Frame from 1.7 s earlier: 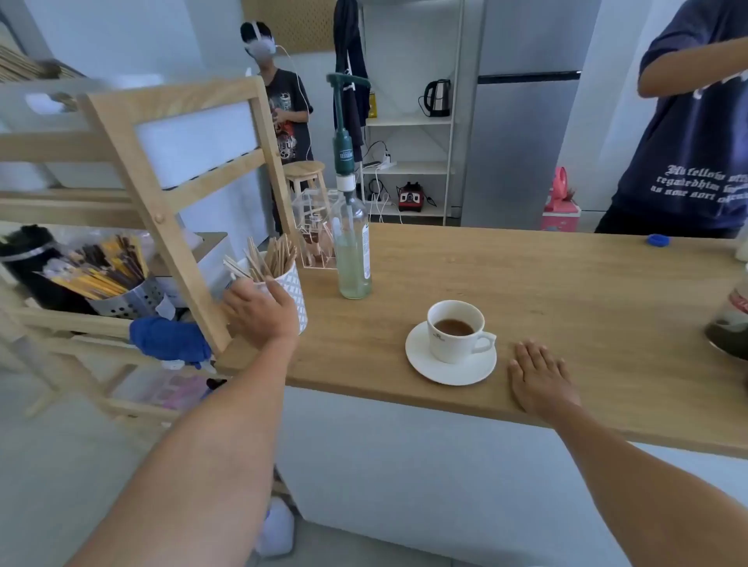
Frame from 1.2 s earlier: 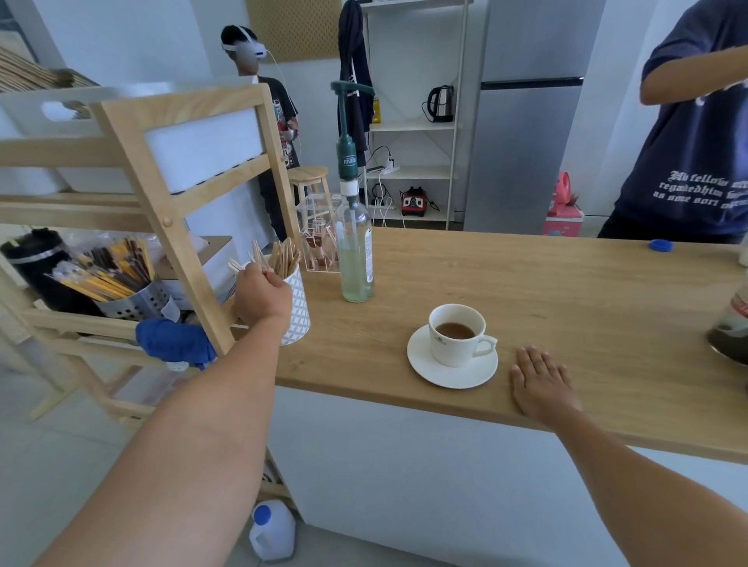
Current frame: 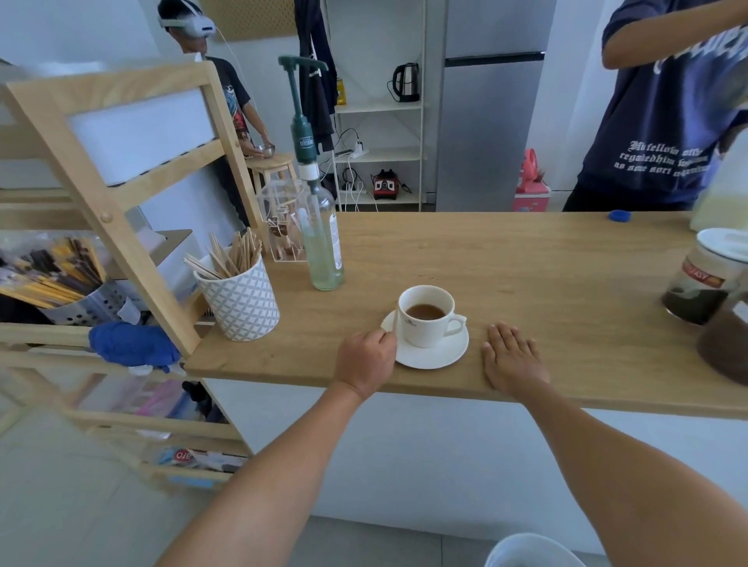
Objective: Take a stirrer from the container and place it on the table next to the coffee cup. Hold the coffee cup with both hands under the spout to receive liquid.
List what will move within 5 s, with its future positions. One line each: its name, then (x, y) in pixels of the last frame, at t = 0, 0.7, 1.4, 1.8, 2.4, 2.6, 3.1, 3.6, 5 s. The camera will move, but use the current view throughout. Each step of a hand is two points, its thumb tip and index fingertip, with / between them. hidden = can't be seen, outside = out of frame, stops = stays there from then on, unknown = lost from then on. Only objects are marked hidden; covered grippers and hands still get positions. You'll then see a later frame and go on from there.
white coffee cup: (425, 316) (425, 316) (425, 316) (406, 302) (374, 274) (373, 275) (373, 276) (373, 276) (342, 132)
white saucer: (425, 341) (425, 341) (424, 340) (406, 326) (375, 295) stops
wooden stirrer: (394, 324) (400, 344) (401, 344) (384, 332) (356, 300) stops
left hand: (382, 354)/(382, 357) (390, 311)/(375, 312) (409, 298)/(386, 323) (389, 287)/(372, 315) (359, 259)/(348, 285) (358, 262)/(345, 284) (338, 248)/(341, 269) (340, 256)/(352, 266) (302, 95)/(326, 125)
right hand: (488, 342)/(494, 324) (487, 307)/(483, 319) (448, 318)/(459, 337) (429, 303)/(438, 319) (392, 273)/(402, 290) (390, 275)/(401, 291) (395, 263)/(401, 275) (397, 273)/(395, 282) (373, 122)/(370, 137)

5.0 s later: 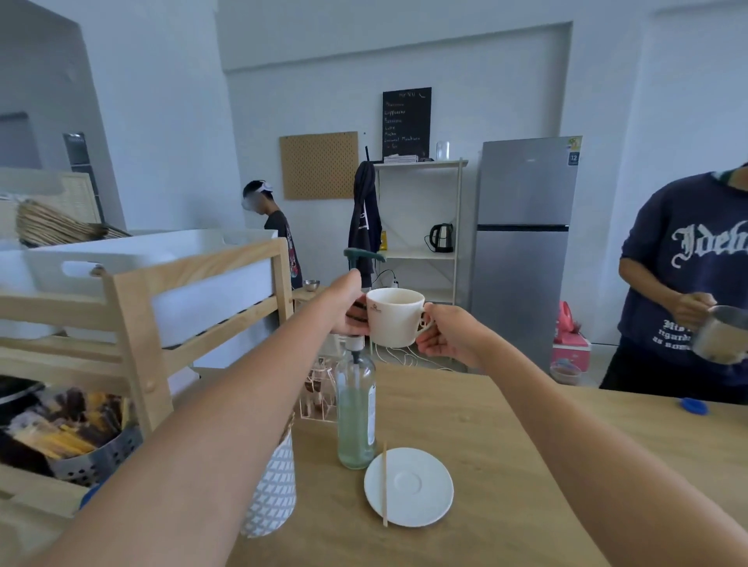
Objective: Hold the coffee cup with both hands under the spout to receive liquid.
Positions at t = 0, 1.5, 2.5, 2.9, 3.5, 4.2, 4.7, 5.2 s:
white coffee cup: (394, 317) (382, 298) (381, 299) (385, 300) (382, 330) (401, 410) (407, 453) (407, 463)
left hand: (360, 281)/(379, 306) (390, 241)/(370, 245) (397, 227)/(383, 241) (356, 209)/(340, 215) (338, 291)/(360, 330) (368, 374)/(388, 407) (370, 393)/(395, 448) (372, 403)/(386, 450)
right hand: (425, 311)/(421, 325) (415, 294)/(413, 304) (415, 296)/(412, 305) (420, 293)/(416, 307) (420, 327)/(412, 338) (433, 408)/(434, 422) (440, 460)/(440, 471) (434, 465)/(432, 479)

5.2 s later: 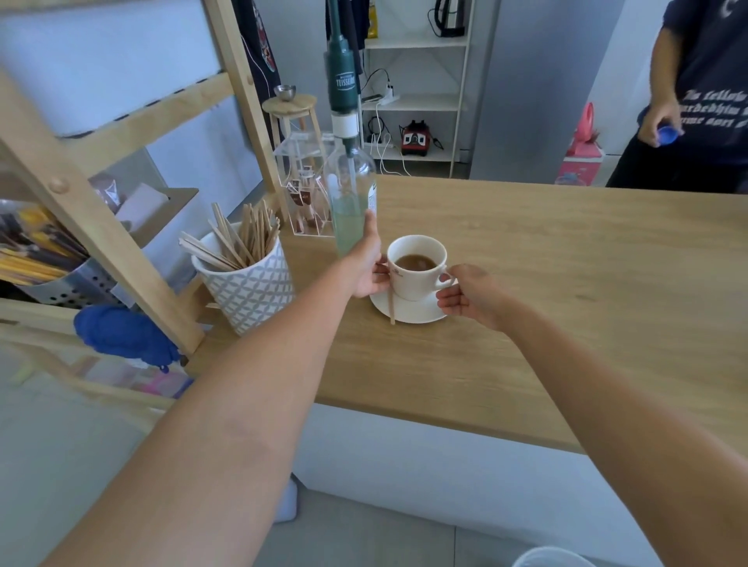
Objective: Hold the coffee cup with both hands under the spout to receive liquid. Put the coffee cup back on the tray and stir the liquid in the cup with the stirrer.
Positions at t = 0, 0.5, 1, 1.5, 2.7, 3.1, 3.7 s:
wooden stirrer: (390, 299) (390, 299) (391, 288) (440, 212) (422, 235) (421, 237) (429, 228)
left hand: (373, 208)/(391, 259) (359, 295)/(343, 284) (364, 308)/(346, 287) stops
right hand: (445, 268)/(442, 281) (410, 314)/(398, 295) (395, 312)/(390, 306) (481, 182)/(471, 185) (444, 182)/(433, 194) (443, 183)/(429, 195) (449, 174)/(434, 189)

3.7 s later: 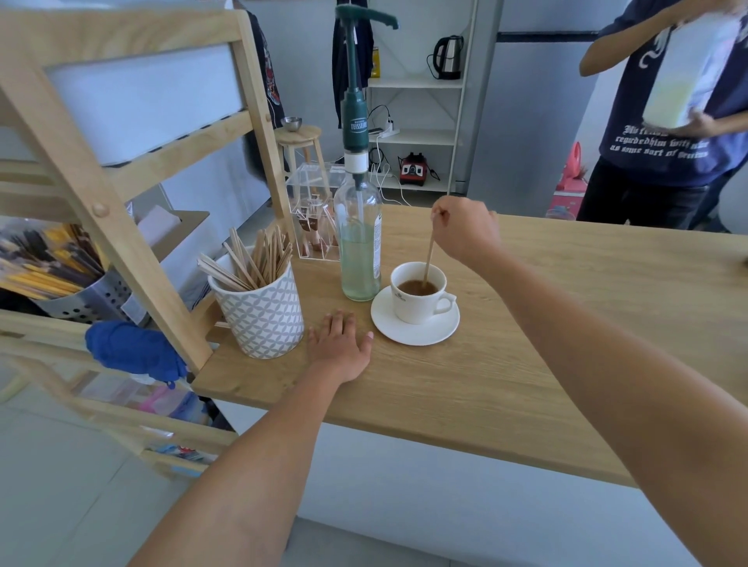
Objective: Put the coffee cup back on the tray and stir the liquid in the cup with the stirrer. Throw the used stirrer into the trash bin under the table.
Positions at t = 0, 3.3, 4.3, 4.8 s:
wooden stirrer: (429, 256) outside hidden hidden
left hand: (368, 330)/(350, 309) (683, 499)/(665, 438) (649, 514)/(633, 452) (630, 487)/(617, 428)
right hand: (449, 208)/(435, 221) outside outside outside

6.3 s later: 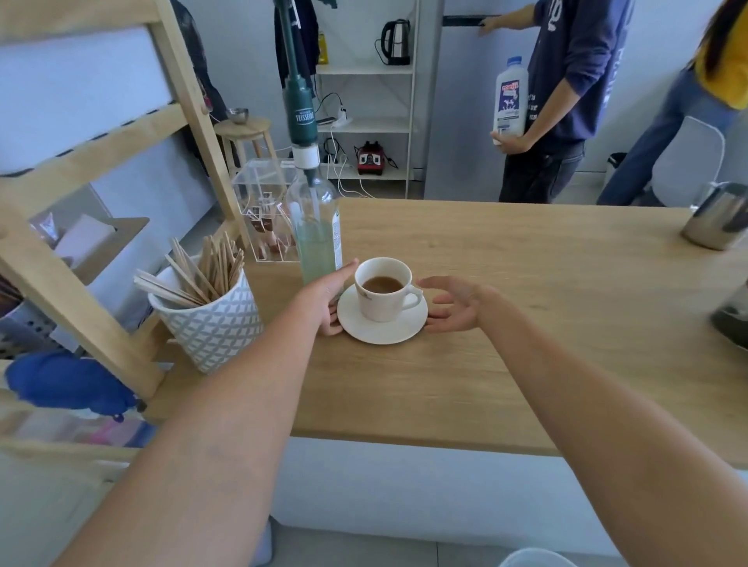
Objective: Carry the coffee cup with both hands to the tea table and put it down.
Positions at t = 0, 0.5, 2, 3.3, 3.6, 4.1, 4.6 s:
white coffee cup: (383, 289) (384, 289) outside hidden hidden hidden hidden
white saucer: (382, 314) (383, 314) outside hidden hidden hidden hidden
left hand: (367, 261)/(349, 297) (372, 271)/(355, 301) outside unknown
right hand: (411, 289)/(427, 301) (409, 297)/(415, 308) outside unknown

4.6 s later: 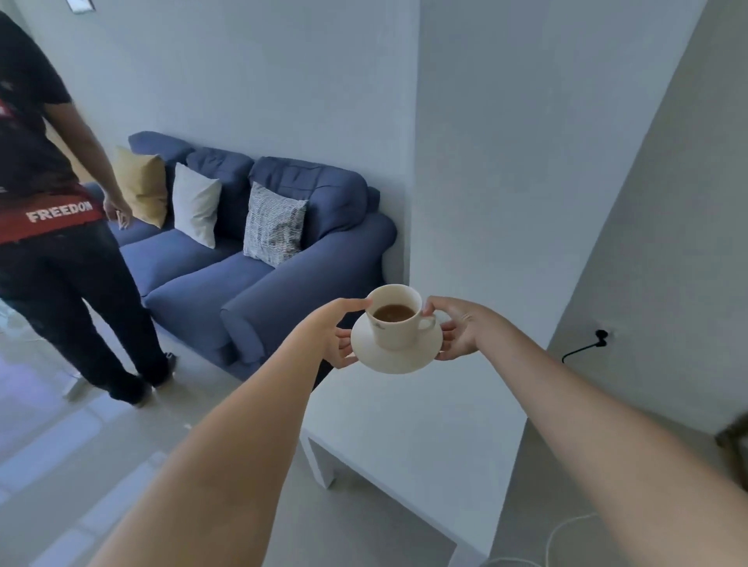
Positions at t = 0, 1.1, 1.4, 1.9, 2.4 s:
white coffee cup: (394, 317) (441, 337) (436, 357) (431, 369) (430, 372)
white saucer: (396, 340) (437, 352) (433, 370) (427, 381) (426, 384)
left hand: (381, 306)/(362, 334) (431, 325)/(421, 341) (427, 346)/(420, 358) (421, 359)/(416, 366) (422, 364)/(416, 370)
right hand: (422, 323)/(427, 332) (457, 348)/(459, 349) (451, 367)/(453, 368) (443, 379)/(446, 378) (443, 384)/(446, 382)

